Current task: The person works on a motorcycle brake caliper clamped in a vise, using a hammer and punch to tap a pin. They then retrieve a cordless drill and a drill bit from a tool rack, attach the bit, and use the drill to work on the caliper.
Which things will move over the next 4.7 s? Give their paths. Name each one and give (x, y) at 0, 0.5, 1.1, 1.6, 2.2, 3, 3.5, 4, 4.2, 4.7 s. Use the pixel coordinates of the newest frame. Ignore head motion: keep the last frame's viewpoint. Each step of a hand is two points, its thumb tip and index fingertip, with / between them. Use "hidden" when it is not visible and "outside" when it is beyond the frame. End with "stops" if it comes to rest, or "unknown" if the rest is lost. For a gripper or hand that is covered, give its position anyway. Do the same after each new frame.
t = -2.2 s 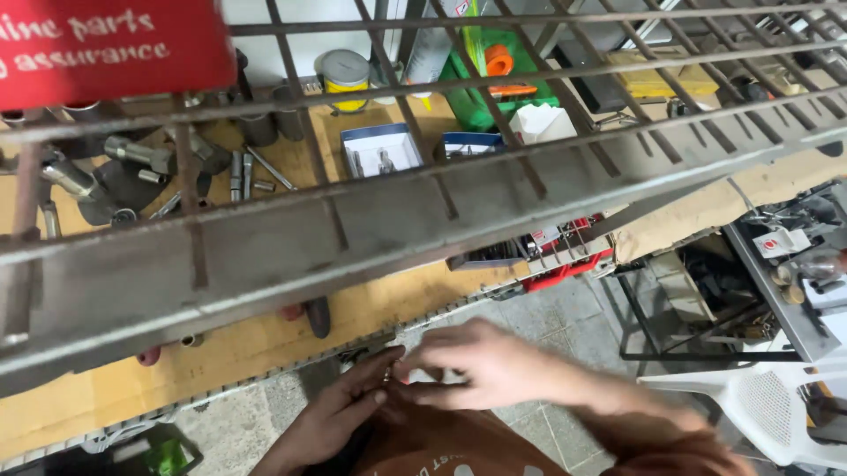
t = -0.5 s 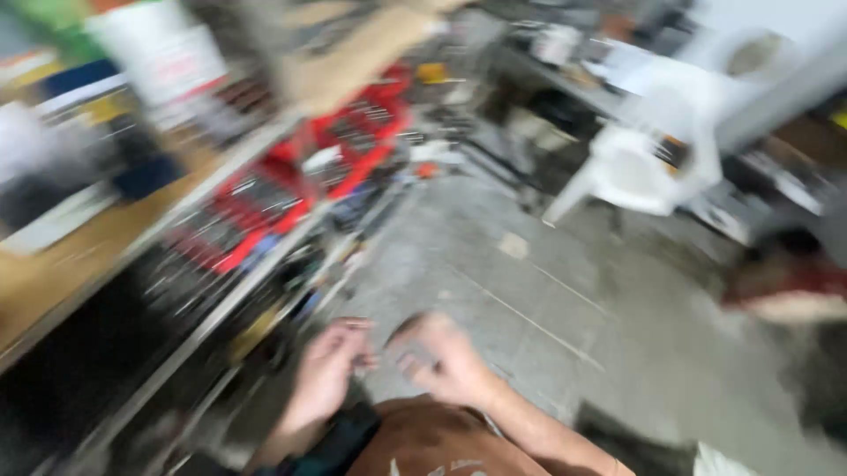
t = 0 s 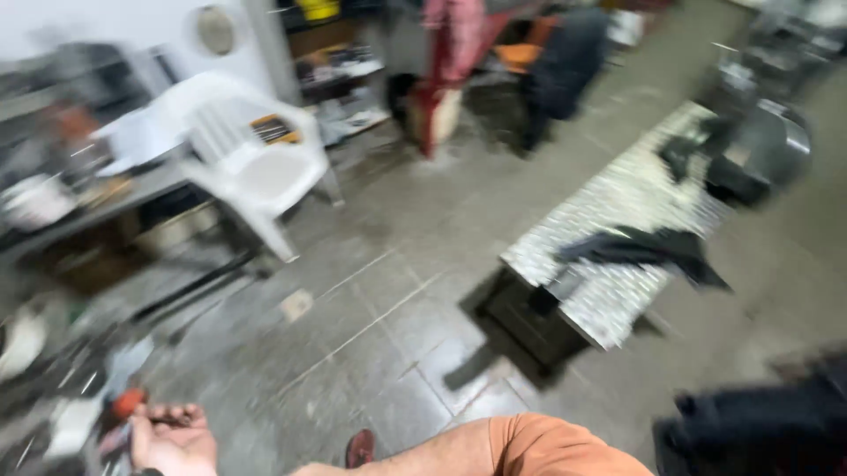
teal and black cordless drill: hidden (475, 311) (523, 387) (513, 387) (497, 386) (464, 369) (467, 366) stops
silver twist drill bit: hidden hidden (468, 237) (456, 253) (430, 254) (430, 245) (437, 244) (435, 247) stops
left hand: (144, 412)/(159, 406) (320, 208)/(323, 212) (452, 197)/(467, 196) (442, 237)/(462, 249) (412, 238)/(437, 253) (420, 239)/(442, 267) (426, 239)/(449, 265) (428, 243)/(451, 268) (428, 244)/(452, 271) (429, 253)/(455, 278)

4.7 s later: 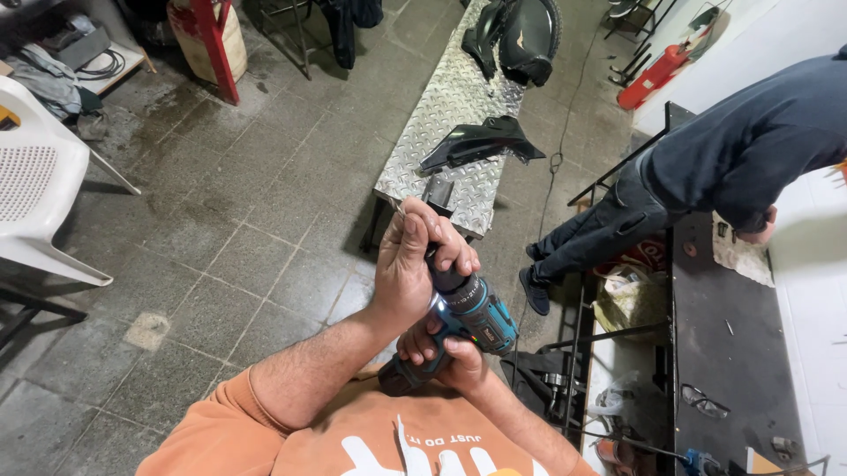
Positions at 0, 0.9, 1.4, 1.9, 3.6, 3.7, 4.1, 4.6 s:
teal and black cordless drill: (468, 311) (442, 322) (447, 287) (382, 357) (378, 273) (360, 279) (367, 304) (257, 325)
silver twist drill bit: (406, 219) (398, 187) (395, 175) (364, 239) hidden hidden hidden hidden
left hand: (409, 223)/(433, 237) (370, 307)/(400, 266) (388, 197)/(392, 158) (392, 265)/(393, 290) unknown
right hand: (450, 345)/(433, 332) (463, 301)/(447, 273) (417, 325)/(418, 291) (407, 376)/(381, 325) (333, 333)/(338, 330) (333, 338)/(339, 337) (324, 347)/(330, 343) (255, 352)/(265, 342)

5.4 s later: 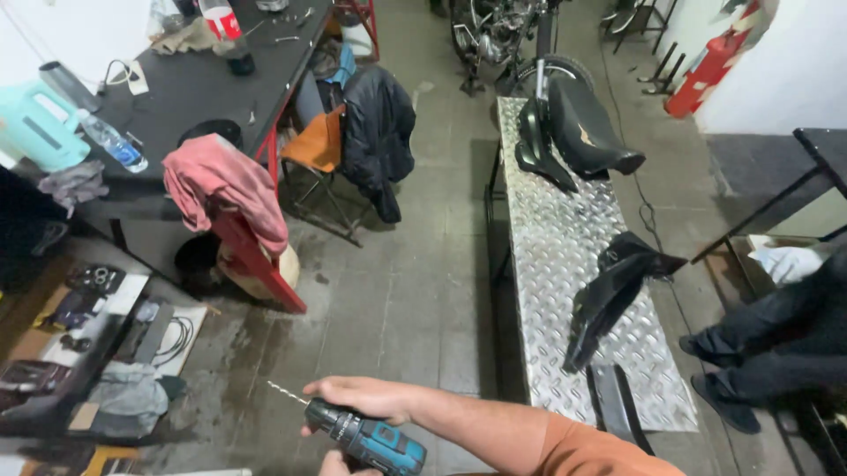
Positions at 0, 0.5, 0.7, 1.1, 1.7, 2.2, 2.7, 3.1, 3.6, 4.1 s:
teal and black cordless drill: (373, 443) (404, 179) (418, 119) (451, 21) outside outside outside outside outside outside
silver twist drill bit: (287, 393) (354, 133) (382, 80) outside outside outside outside outside outside outside
left hand: outside/(370, 438) (385, 181)/(383, 148) (401, 84)/(415, 93) outside/(441, 6) outside (412, 19)/(409, 26) (406, 48)/(403, 56) outside outside outside
right hand: (325, 388)/(305, 392) (386, 219)/(385, 202) (402, 140)/(400, 135) (444, 35)/(436, 37) (492, 3)/outside outside outside outside outside outside

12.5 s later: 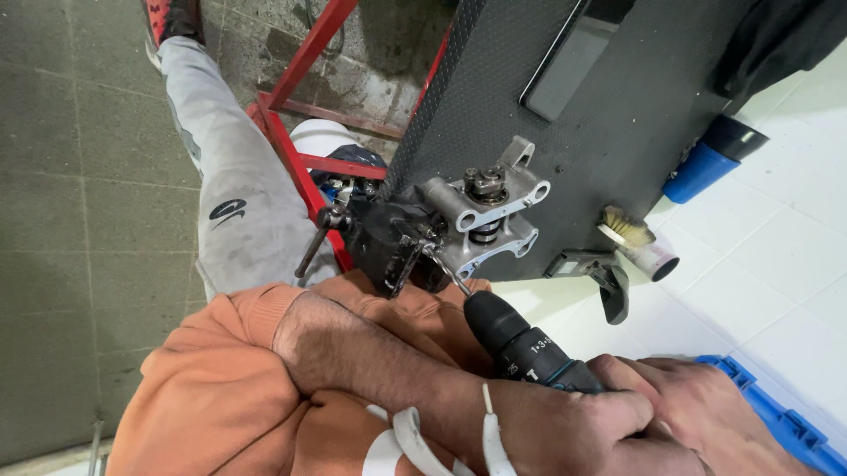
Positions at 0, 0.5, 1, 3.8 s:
left hand: (464, 286)/(460, 288) (522, 379)/(519, 381) (600, 452)/(596, 455) (618, 436)/(620, 433)

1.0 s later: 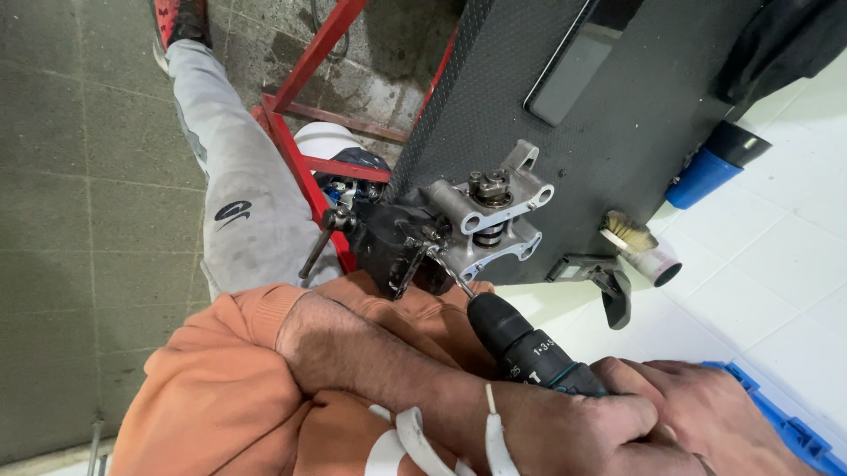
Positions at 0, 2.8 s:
left hand: (604, 455)/(600, 457) (621, 439)/(623, 436)

